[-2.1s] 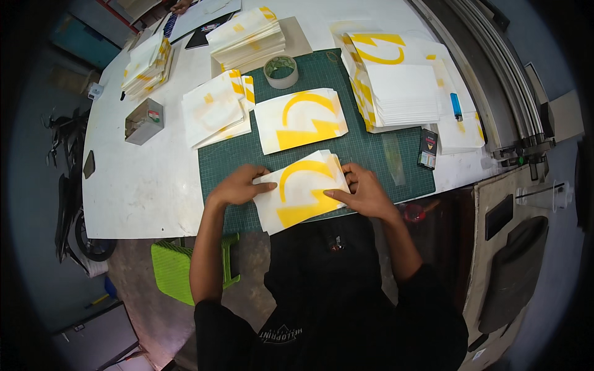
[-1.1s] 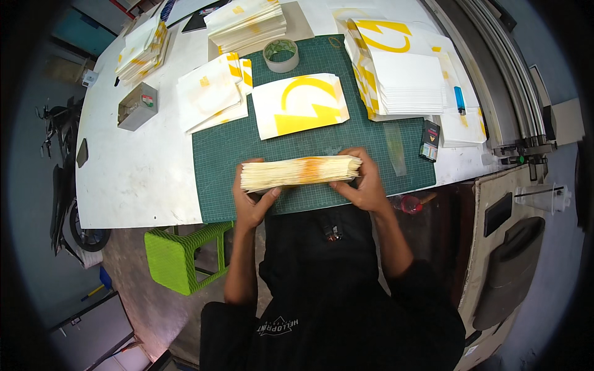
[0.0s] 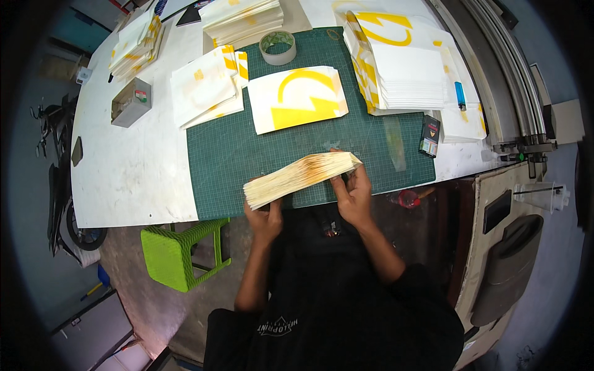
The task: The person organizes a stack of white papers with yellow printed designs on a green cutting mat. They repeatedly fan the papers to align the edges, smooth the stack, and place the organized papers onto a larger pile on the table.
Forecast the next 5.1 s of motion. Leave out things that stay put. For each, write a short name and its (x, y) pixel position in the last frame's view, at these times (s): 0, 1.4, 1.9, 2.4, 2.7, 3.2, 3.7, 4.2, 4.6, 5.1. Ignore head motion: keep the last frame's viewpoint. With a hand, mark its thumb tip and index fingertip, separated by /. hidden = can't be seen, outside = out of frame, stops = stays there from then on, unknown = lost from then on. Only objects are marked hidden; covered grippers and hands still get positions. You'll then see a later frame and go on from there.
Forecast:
left hand: (278, 194)/(268, 181) (265, 187)/(260, 174) (268, 182)/(265, 176) (299, 193)/(286, 141) (297, 179)/(293, 166) (300, 181)/(292, 173) (285, 181)/(293, 169) (282, 181)/(279, 171) (290, 173)/(285, 167) (298, 173)/(299, 167)
right hand: (332, 174)/(337, 154) (343, 185)/(355, 141) (338, 176)/(334, 154) (341, 172)/(335, 164) (329, 189)/(330, 151) (339, 182)/(349, 155) (341, 176)/(353, 168) (340, 195)/(346, 155) (341, 187)/(339, 161) (341, 178)/(334, 171)

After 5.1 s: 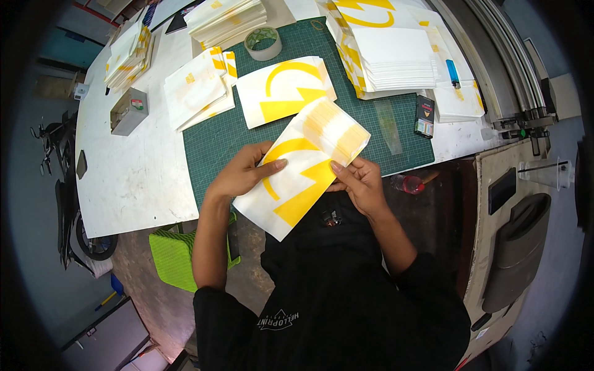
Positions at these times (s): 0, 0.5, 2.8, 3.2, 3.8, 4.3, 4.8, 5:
stack of white and yellow paper bags: (301, 168) (313, 161) (320, 154) (321, 153) (320, 156) (320, 157) (319, 159) (324, 156)
left hand: (290, 162)/(292, 157) (299, 153)/(295, 137) (328, 173)/(317, 136) (326, 173)/(317, 137) (314, 163)/(304, 124) (315, 161)/(303, 132) (317, 163)/(305, 138) (314, 166)/(305, 143)
right hand: (334, 164)/(328, 158) (347, 165)/(343, 158) (357, 165)/(368, 138) (365, 144)/(374, 123) (394, 157)/(398, 150) (390, 163)/(395, 153) (391, 165)/(398, 154) (385, 166)/(398, 153)

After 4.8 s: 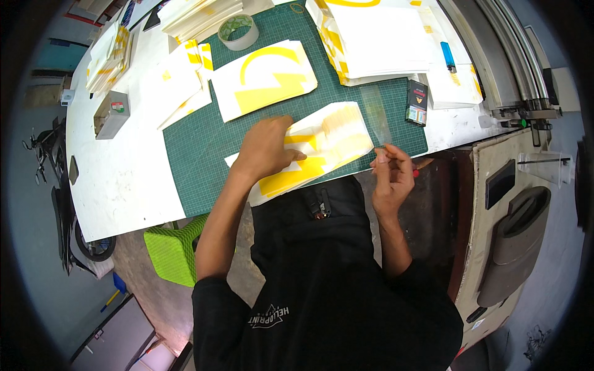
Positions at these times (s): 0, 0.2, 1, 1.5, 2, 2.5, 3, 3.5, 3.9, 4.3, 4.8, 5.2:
stack of white and yellow paper bags: (303, 151) (307, 148) (294, 151) (261, 166) (262, 151) (245, 155) (241, 159) (241, 158) (249, 162) (251, 92) (259, 79) (260, 83)
left hand: (300, 155)/(287, 129) (296, 160)/(286, 135) (281, 149)/(284, 138) (251, 174)/(252, 157) (263, 165)/(252, 132) (216, 183)/(205, 151) (224, 187)/(199, 150) (218, 182)/(204, 161) (225, 185)/(213, 165) (213, 103)/(214, 98) (221, 89)/(214, 94) (228, 89)/(227, 100)
right hand: (379, 157)/(388, 145) (372, 157)/(387, 143) (319, 168)/(313, 153) (343, 152)/(352, 119) (312, 155)/(325, 96) (290, 152)/(284, 137) (283, 161)/(272, 125) (285, 152)/(280, 136) (292, 150)/(288, 137) (298, 82)/(302, 56) (298, 64)/(322, 59) (292, 68)/(305, 71)

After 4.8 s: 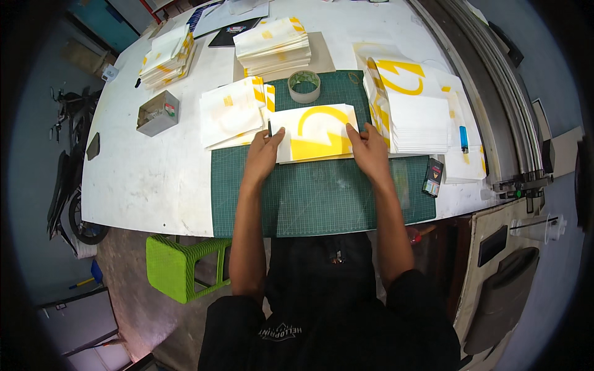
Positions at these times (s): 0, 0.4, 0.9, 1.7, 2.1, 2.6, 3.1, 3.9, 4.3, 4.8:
stack of white and yellow paper bags: (314, 133) (312, 137) (309, 171) (308, 211) (307, 207) (309, 201) stops
left hand: (282, 132)/(269, 133) (286, 134)/(277, 142) (280, 168)/(268, 157) (287, 238)/(254, 193) (283, 229)/(266, 199) (282, 221)/(257, 194) (285, 226)/(257, 202) (279, 222)/(269, 198) (284, 221)/(279, 201) (283, 225)/(275, 183)
right hand: (349, 130)/(365, 128) (343, 131)/(350, 135) (344, 170)/(351, 156) (346, 224)/(358, 177) (346, 218)/(357, 179) (347, 211)/(351, 185) (350, 210)/(358, 182) (353, 209)/(354, 193) (355, 208)/(355, 192) (351, 215)/(349, 183)

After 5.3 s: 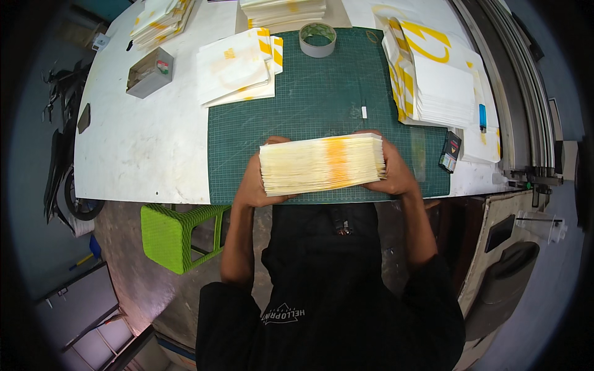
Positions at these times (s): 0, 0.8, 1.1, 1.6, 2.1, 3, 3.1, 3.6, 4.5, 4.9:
stack of white and yellow paper bags: (321, 164) (322, 174) (322, 175) (321, 176) (322, 189) (270, 297) (279, 299) (275, 300) (304, 278) (329, 198)
left hand: (297, 196)/(293, 145) (306, 184)/(276, 160) (303, 182)/(279, 160) (301, 183)/(287, 166) (294, 189)/(272, 162) (290, 200)/(306, 209) (295, 198)/(312, 207) (301, 199)/(324, 202) (328, 201)/(343, 198) (254, 174)/(282, 157)
right hand: (360, 182)/(354, 139) (351, 182)/(357, 156) (349, 179)/(357, 151) (346, 179)/(353, 151) (353, 196)/(361, 157) (334, 227)/(304, 151) (338, 238)/(290, 172) (333, 256)/(290, 229) (359, 237)/(351, 217) (364, 178)/(367, 166)

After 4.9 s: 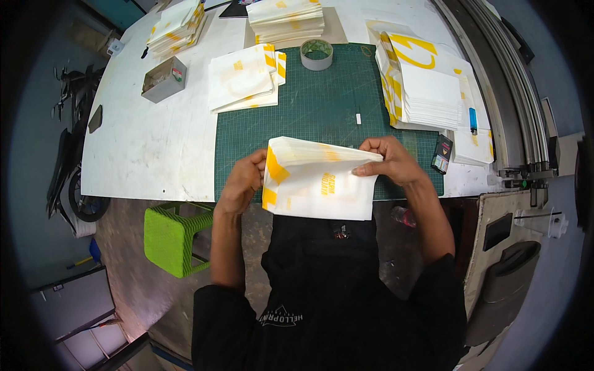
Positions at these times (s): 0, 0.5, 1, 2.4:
stack of white and yellow paper bags: (321, 180) (311, 134) (288, 22) outside
left hand: (256, 165)/(282, 154) (282, 144)/(279, 129) (257, 35)/(255, 33) (230, 20)/(212, 20)
right hand: (357, 174)/(360, 164) (346, 129)/(344, 115) (324, 23)/(330, 20) (336, 33)/(343, 18)

